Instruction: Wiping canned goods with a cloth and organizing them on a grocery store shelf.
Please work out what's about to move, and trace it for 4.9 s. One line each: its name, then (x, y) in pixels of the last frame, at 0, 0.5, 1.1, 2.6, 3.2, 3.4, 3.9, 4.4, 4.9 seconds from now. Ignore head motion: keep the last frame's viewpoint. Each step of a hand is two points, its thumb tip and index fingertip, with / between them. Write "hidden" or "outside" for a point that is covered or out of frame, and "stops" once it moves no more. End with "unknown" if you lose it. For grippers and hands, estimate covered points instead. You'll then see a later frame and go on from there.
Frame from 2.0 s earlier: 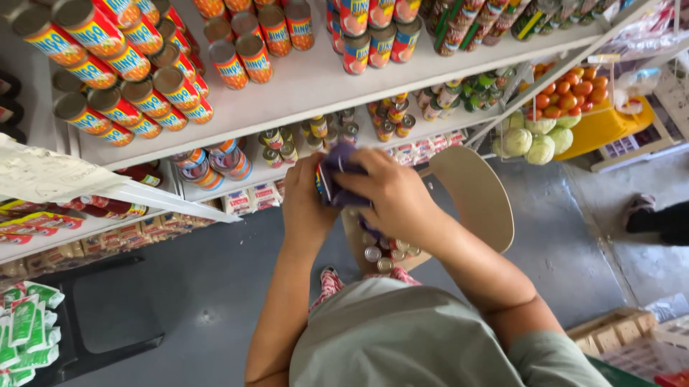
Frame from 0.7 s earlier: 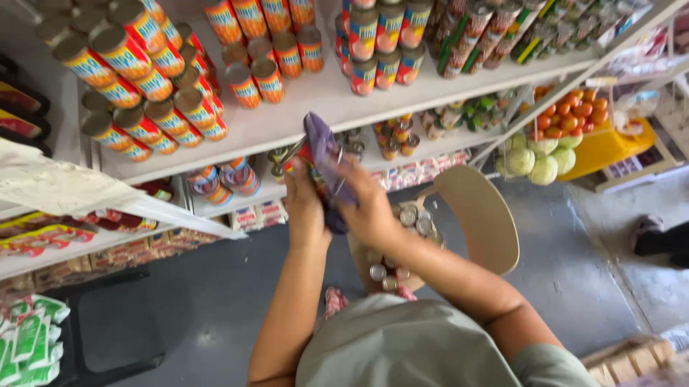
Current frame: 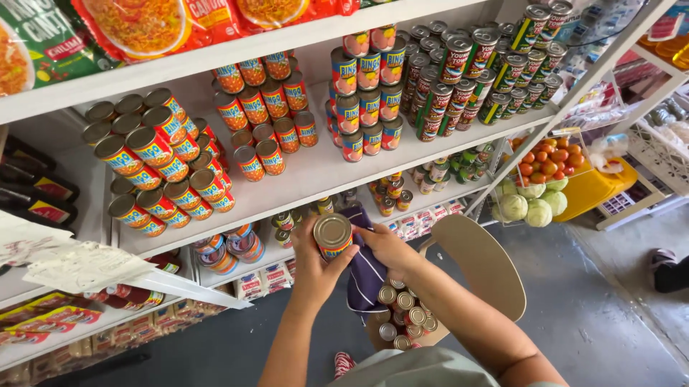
purple striped cloth: (364, 263) (343, 223) (329, 194) (442, 294) (348, 216) (324, 224) (317, 222) (343, 223) (319, 235)
red-orange Bingo can: (334, 235) (305, 188) (294, 165) hidden (282, 164) stops
red-orange Bingo can: hidden hidden hidden (374, 292) (333, 237) (333, 238) (332, 242) (332, 246) (328, 261)
left hand: (362, 251)/(322, 218) (321, 202)/(298, 172) (301, 170)/(283, 148) (385, 301)/(368, 281) (306, 235)/(318, 217) (296, 227)/(311, 211) (304, 233)/(324, 220) (298, 232)/(329, 222) (290, 231)/(328, 228)
right hand: (353, 227)/(350, 234) (333, 212)/(338, 202) (325, 187)/(323, 177) (434, 289)/(440, 282) (351, 227)/(348, 223) (333, 255)/(316, 239) (339, 252)/(314, 229) (351, 236)/(347, 217) (332, 251)/(319, 230)

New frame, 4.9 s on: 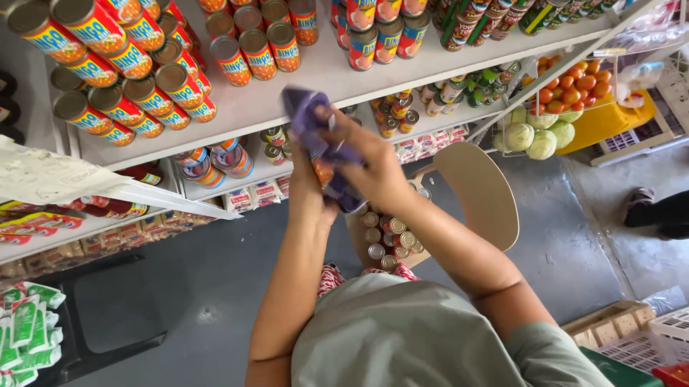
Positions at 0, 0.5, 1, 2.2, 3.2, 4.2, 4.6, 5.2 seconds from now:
purple striped cloth: (318, 140) (346, 155) (341, 145) (365, 151) (343, 157) (335, 166) (350, 160) (295, 174)
red-orange Bingo can: (323, 170) (304, 149) (298, 152) (324, 171) (328, 172) (326, 183) (321, 171) (301, 172)
left hand: (285, 131)/(327, 135) (271, 131)/(300, 133) (274, 135)/(298, 136) (354, 189)/(327, 152) (347, 183)/(329, 145) (346, 182)/(330, 147) (339, 186)/(318, 149) (286, 157)/(312, 151)
right hand: (329, 159)/(318, 134) (348, 178)/(332, 150) (342, 164)/(324, 140) (370, 155)/(354, 138) (358, 174)/(335, 155) (354, 192)/(325, 169) (367, 174)/(339, 159) (311, 202)/(288, 187)

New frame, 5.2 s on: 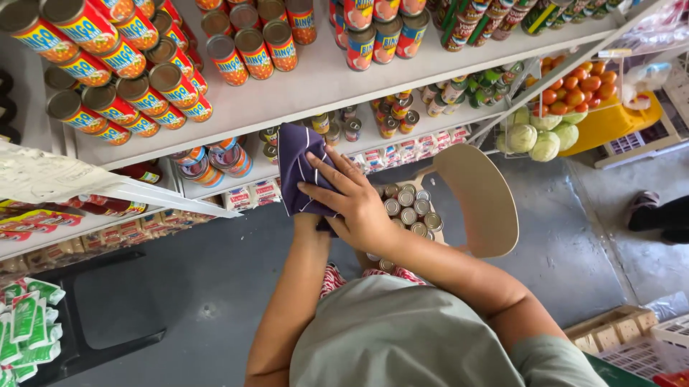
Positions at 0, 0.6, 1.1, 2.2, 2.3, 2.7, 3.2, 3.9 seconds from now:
purple striped cloth: (303, 170) (345, 198) (368, 162) (349, 109) (349, 108) (358, 115) (343, 102) (361, 128)
red-orange Bingo can: (307, 169) (289, 169) (318, 169) (327, 55) (328, 50) (323, 52) (317, 40) hidden
left hand: (291, 151)/(318, 145) (323, 158)/(262, 152) (350, 178)/(308, 152) (346, 71)/(312, 50) (346, 68)/(314, 46) (338, 83)/(311, 66) (325, 73)/(318, 74) (310, 136)/(310, 134)
right hand: (319, 199)/(295, 184) (332, 176)/(334, 172) (383, 172)/(357, 153) (341, 72)/(349, 71) (340, 74)/(347, 69) (351, 95)/(359, 88) (337, 85)/(339, 73) (362, 122)/(360, 104)

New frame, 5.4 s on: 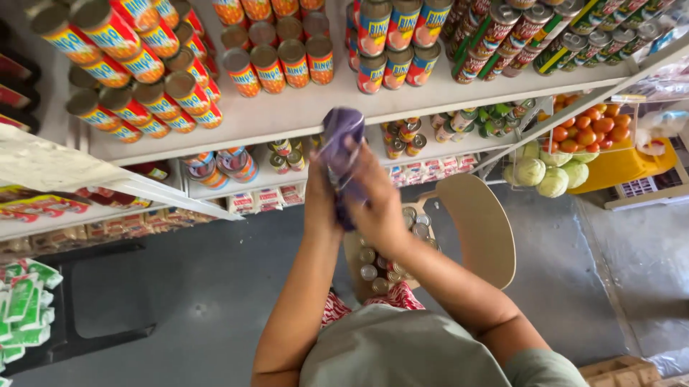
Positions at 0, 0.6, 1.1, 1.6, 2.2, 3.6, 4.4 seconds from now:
purple striped cloth: (342, 156) (368, 170) (321, 174) (319, 238) (324, 183) (322, 204) (385, 158)
red-orange Bingo can with silver lid: hidden (322, 189) (332, 206) (302, 172) hidden hidden (319, 188)
left hand: (308, 155)/(328, 147) (289, 167)/(319, 161) (289, 166)/(308, 162) (277, 160)/(289, 157) (313, 168)/(340, 172) (299, 173)/(323, 163) (283, 166)/(314, 160)
right hand: (349, 182)/(333, 159) (374, 169)/(378, 157) (349, 199)/(322, 183) (349, 250)/(322, 235) (319, 244)/(324, 197) (325, 237)/(325, 210) (371, 165)/(385, 138)

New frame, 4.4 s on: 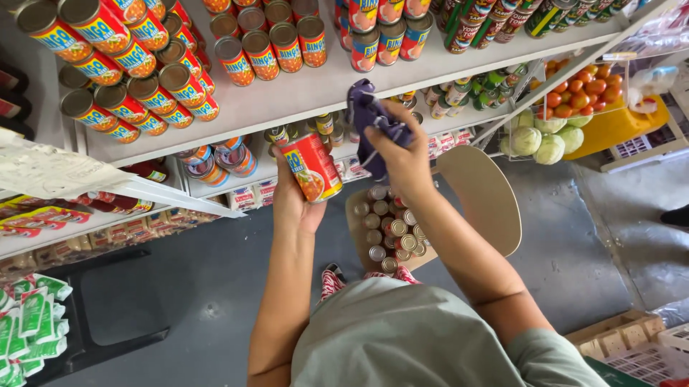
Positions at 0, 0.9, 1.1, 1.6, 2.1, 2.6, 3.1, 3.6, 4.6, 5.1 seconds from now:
purple striped cloth: (374, 127) (324, 167) (337, 162) (332, 152) (310, 190) (328, 151) (334, 183) (355, 172) (347, 171) (307, 123)
red-orange Bingo can with silver lid: (312, 168) (309, 180) (321, 178) (319, 173) (314, 174) (308, 176) (285, 165) (282, 176) (296, 163) (257, 78)
left hand: (273, 149)/(304, 140) (270, 152)/(310, 141) (290, 149)/(321, 148) (281, 151)/(314, 143) (256, 154)/(298, 140) (262, 158)/(297, 141) (303, 146)/(268, 136) (324, 172)/(280, 149) (326, 171)/(293, 152) (283, 91)/(248, 80)
right hand: (360, 136)/(371, 107) (329, 199)/(321, 170) (334, 194)/(331, 158) (336, 182)/(328, 150) (305, 225)/(299, 202) (331, 167)/(330, 143) (326, 181)/(331, 165) (351, 172)/(360, 152) (334, 167)/(331, 146) (283, 115)/(281, 90)

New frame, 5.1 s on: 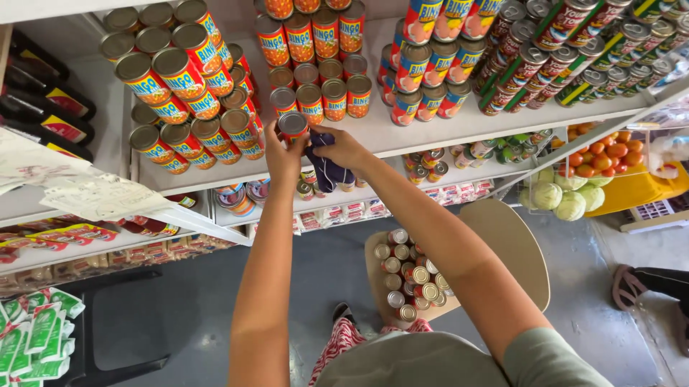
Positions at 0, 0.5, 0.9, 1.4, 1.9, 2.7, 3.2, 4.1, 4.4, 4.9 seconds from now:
purple striped cloth: (327, 163) (320, 156) (320, 157) (411, 227) (407, 256) (356, 214) (322, 227) (346, 228) (351, 218) (395, 204)
red-orange Bingo can with silver lid: (292, 128) (286, 111) (278, 110) hidden hidden (280, 138) stops
red-orange Bingo can: hidden hidden hidden (390, 213) (398, 221) (335, 210) (330, 207) (319, 200) (319, 207) (317, 218)
left hand: (308, 131)/(276, 118) (305, 129)/(278, 112) (300, 128)/(272, 115) (362, 245)/(363, 226) (391, 232)/(402, 224) (347, 213)/(331, 194) (285, 202)/(316, 185) (288, 187)/(320, 184) (294, 194)/(316, 195) (310, 202)/(314, 197)
right hand: (305, 154)/(305, 130) (298, 149)/(300, 122) (301, 158)/(298, 126) (406, 220)/(415, 206) (398, 251)/(401, 230) (354, 231)/(350, 204) (319, 255)/(309, 228) (351, 241)/(332, 228) (361, 234)/(345, 216) (395, 206)/(400, 183)

